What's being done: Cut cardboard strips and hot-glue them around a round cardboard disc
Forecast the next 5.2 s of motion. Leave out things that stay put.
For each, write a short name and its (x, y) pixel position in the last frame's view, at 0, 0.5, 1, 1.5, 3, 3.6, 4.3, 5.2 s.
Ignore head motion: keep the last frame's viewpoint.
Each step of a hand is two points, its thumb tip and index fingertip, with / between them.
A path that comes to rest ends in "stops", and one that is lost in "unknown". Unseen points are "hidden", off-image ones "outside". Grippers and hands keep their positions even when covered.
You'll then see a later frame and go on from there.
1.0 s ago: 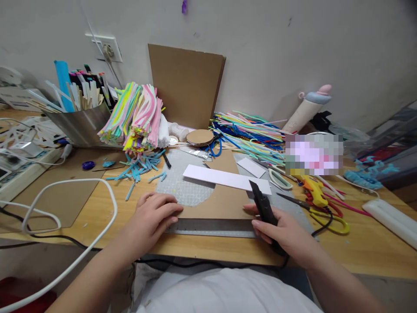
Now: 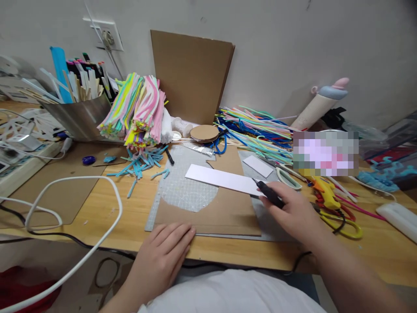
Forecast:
black utility knife: (272, 196) (246, 191) (246, 201) (245, 199) (249, 202) (250, 202) (252, 203) (227, 227)
long white cardboard strip: (225, 181) (217, 180) (211, 186) (212, 186) (217, 188) (215, 191) (215, 193) (187, 214)
brown cardboard sheet with curved cutout: (228, 209) (230, 196) stops
left hand: (185, 244)/(196, 231) (177, 246)/(188, 231) (173, 254)/(183, 239) (182, 240)/(190, 224) (193, 254)/(194, 229) (192, 257)/(194, 235) stops
right hand: (261, 198)/(256, 192) (244, 194)/(236, 185) (243, 204)/(236, 193) (243, 202)/(235, 192) (249, 205)/(238, 194) (248, 206)/(238, 195) (250, 206)/(240, 197) (232, 229)/(215, 219)

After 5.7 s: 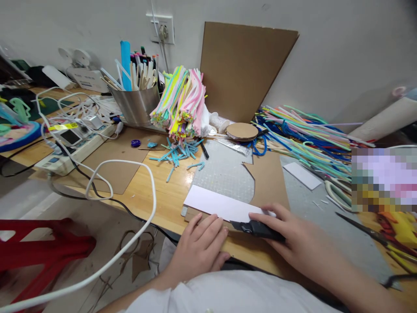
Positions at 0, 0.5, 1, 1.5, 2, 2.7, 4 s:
black utility knife: (263, 230) (263, 229) (270, 231) (307, 236) (305, 229) stops
long white cardboard strip: (228, 208) (228, 208) (228, 208) (237, 209) stops
left hand: (228, 250)/(227, 231) (230, 250)/(228, 231) (229, 249)/(228, 231) (222, 214)/(227, 216) (219, 215)/(220, 212) (217, 215)/(219, 210) (210, 217)/(210, 208)
right hand: (270, 233)/(251, 218) (271, 231)/(251, 217) (275, 232)/(254, 218) (305, 241)/(289, 224) (302, 239)/(289, 219) (305, 238)/(290, 218) (299, 237)/(288, 225)

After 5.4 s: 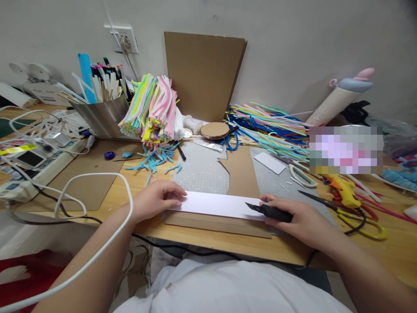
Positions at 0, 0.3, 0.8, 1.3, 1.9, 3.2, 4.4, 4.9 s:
black utility knife: (275, 213) (275, 213) (275, 218) (224, 214) (224, 214) (224, 214) (276, 210) (275, 210)
long white cardboard strip: (218, 205) (219, 205) (216, 206) (209, 203) (208, 203) (208, 202) (213, 202) (213, 201)
left hand: (182, 204)/(185, 199) (175, 211)/(183, 207) (208, 240)/(192, 211) (206, 251)/(191, 214) (203, 247)/(191, 215) (204, 246)/(192, 214) (193, 218)/(194, 208) (193, 218)/(194, 208)
right hand: (266, 220)/(260, 211) (267, 220)/(260, 211) (269, 223)/(260, 209) (226, 215)/(214, 205) (228, 215)/(215, 206) (228, 215)/(215, 206) (271, 220)/(256, 202) (270, 218)/(257, 202)

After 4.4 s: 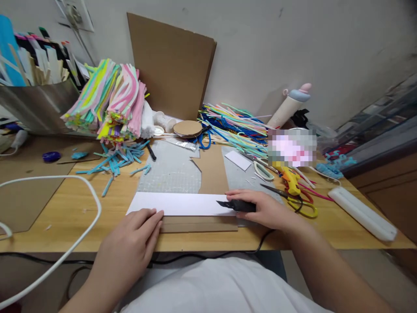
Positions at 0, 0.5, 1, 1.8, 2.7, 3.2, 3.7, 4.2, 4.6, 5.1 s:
black utility knife: (242, 205) (241, 205) (241, 205) (234, 209) (206, 230) (171, 220) (236, 216) (237, 217) (222, 216) (217, 216)
long white cardboard strip: (185, 204) (185, 203) (185, 203) (192, 206) (195, 207) stops
left hand: (160, 225)/(163, 213) (160, 225)/(163, 213) (160, 223)/(164, 215) (181, 214)/(176, 212) (190, 209)/(199, 210) (186, 208)/(198, 210) (193, 211)/(197, 212) (202, 206)/(211, 210) stops
right hand: (237, 215)/(225, 200) (237, 214)/(226, 199) (237, 213)/(224, 200) (233, 215)/(225, 208) (220, 244)/(194, 226) (186, 227)/(160, 221) (242, 223)/(223, 210) (244, 223)/(221, 212) (234, 222)/(212, 216) (231, 219)/(208, 216)

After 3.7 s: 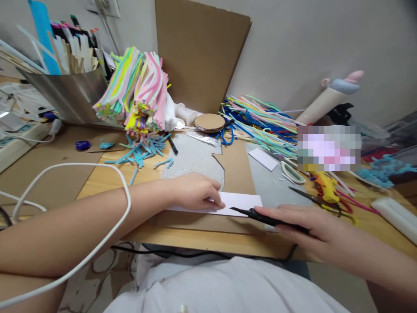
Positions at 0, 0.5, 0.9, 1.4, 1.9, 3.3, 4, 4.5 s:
black utility knife: (268, 219) (270, 221) (252, 218) (246, 217) (245, 217) (249, 214) (262, 216) (270, 216)
left hand: (218, 209)/(222, 210) (228, 204)/(236, 210) (229, 204)/(237, 210) (229, 206)/(236, 210) (229, 206)/(235, 210) (232, 210)/(241, 211) (231, 206)/(242, 211) (229, 203)/(243, 210)
right hand: (276, 228)/(252, 212) (278, 228)/(251, 213) (266, 225)/(240, 216) (262, 222)/(236, 216) (261, 222)/(235, 216) (268, 229)/(232, 213) (288, 233)/(245, 215) (299, 230)/(254, 216)

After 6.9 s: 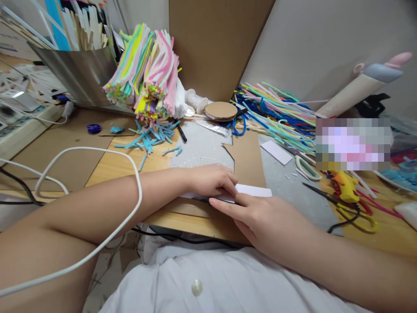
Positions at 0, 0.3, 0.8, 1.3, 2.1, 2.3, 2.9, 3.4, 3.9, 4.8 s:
black utility knife: (230, 205) (227, 204) (229, 203) (245, 207) (263, 210) (263, 211) (200, 197) (195, 198) (197, 200) (210, 203)
left hand: (228, 193)/(231, 203) (228, 194)/(235, 204) (231, 196)/(234, 205) (233, 195)/(241, 204) (231, 195)/(240, 202) (217, 189)/(225, 199) (211, 192)/(217, 200) (210, 191)/(214, 201) (210, 191)/(216, 200) (212, 191)/(216, 199)

